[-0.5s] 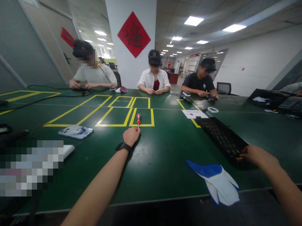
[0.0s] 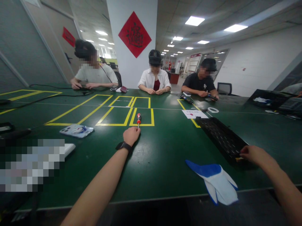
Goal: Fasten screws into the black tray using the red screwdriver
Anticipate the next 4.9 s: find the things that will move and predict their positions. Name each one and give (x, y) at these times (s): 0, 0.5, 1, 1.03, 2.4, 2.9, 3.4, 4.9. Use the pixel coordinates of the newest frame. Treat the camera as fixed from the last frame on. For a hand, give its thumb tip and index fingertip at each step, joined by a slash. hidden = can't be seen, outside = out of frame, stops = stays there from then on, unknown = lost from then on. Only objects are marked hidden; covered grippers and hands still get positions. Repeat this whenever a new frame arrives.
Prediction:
red-handled screwdriver: (139, 121) (139, 121) (139, 120) (139, 120) (139, 120) (140, 121) (137, 122) (170, 114)
black tray: (225, 138) (225, 138) (225, 138) (225, 138) (225, 138) (226, 142) (208, 133) (156, 131)
small brass-colored metal part: (240, 158) (240, 159) (241, 158) (241, 158) (237, 154) (229, 146) stops
left hand: (140, 128)/(138, 133) (140, 128)/(138, 133) (140, 128)/(138, 133) (140, 128)/(138, 133) (140, 128)/(138, 133) (142, 129)/(138, 133) (140, 128)/(137, 132) (151, 129)/(153, 130)
right hand: (242, 154)/(242, 155) (223, 141)/(224, 139) (244, 155)/(245, 157) (244, 155)/(245, 157) (239, 153)/(240, 154) (233, 138)/(238, 139) (217, 129)/(219, 133) (166, 116)/(166, 122)

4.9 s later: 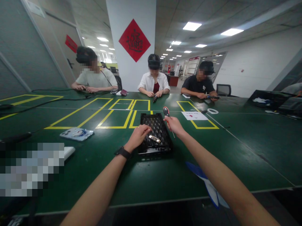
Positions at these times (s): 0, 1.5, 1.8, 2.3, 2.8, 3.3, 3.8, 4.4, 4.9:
red-handled screwdriver: (168, 116) (172, 131) stops
small brass-colored metal part: (154, 139) (151, 139) (150, 145) stops
left hand: (150, 131)/(152, 132) (144, 128)/(145, 121) (143, 129)/(144, 123) (143, 133)/(145, 126) (143, 130)/(143, 123) (143, 128)/(144, 123) stops
right hand: (165, 118)/(165, 124) (155, 140)/(153, 138) (155, 145)/(152, 144) (155, 145)/(155, 145) (155, 145)/(154, 145) (155, 145)/(154, 144) stops

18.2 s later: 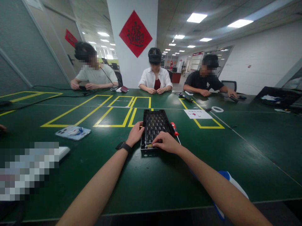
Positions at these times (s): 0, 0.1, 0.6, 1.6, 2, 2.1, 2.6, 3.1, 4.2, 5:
right hand: (153, 145)/(153, 145) (153, 145)/(153, 145) (153, 145)/(153, 145) (153, 146)/(153, 145) (153, 146)/(152, 146) (154, 146)/(153, 146) (154, 144)/(153, 144) (152, 128)/(152, 129) (152, 133)/(152, 133) (149, 146)/(147, 145)

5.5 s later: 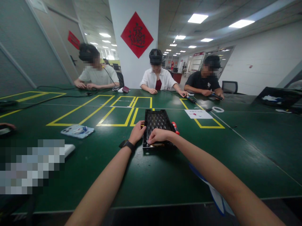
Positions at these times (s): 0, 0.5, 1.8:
red-handled screwdriver: (176, 129) (176, 129) (168, 124)
right hand: (150, 144)/(149, 144) (150, 144)/(149, 145) (166, 124)/(164, 121)

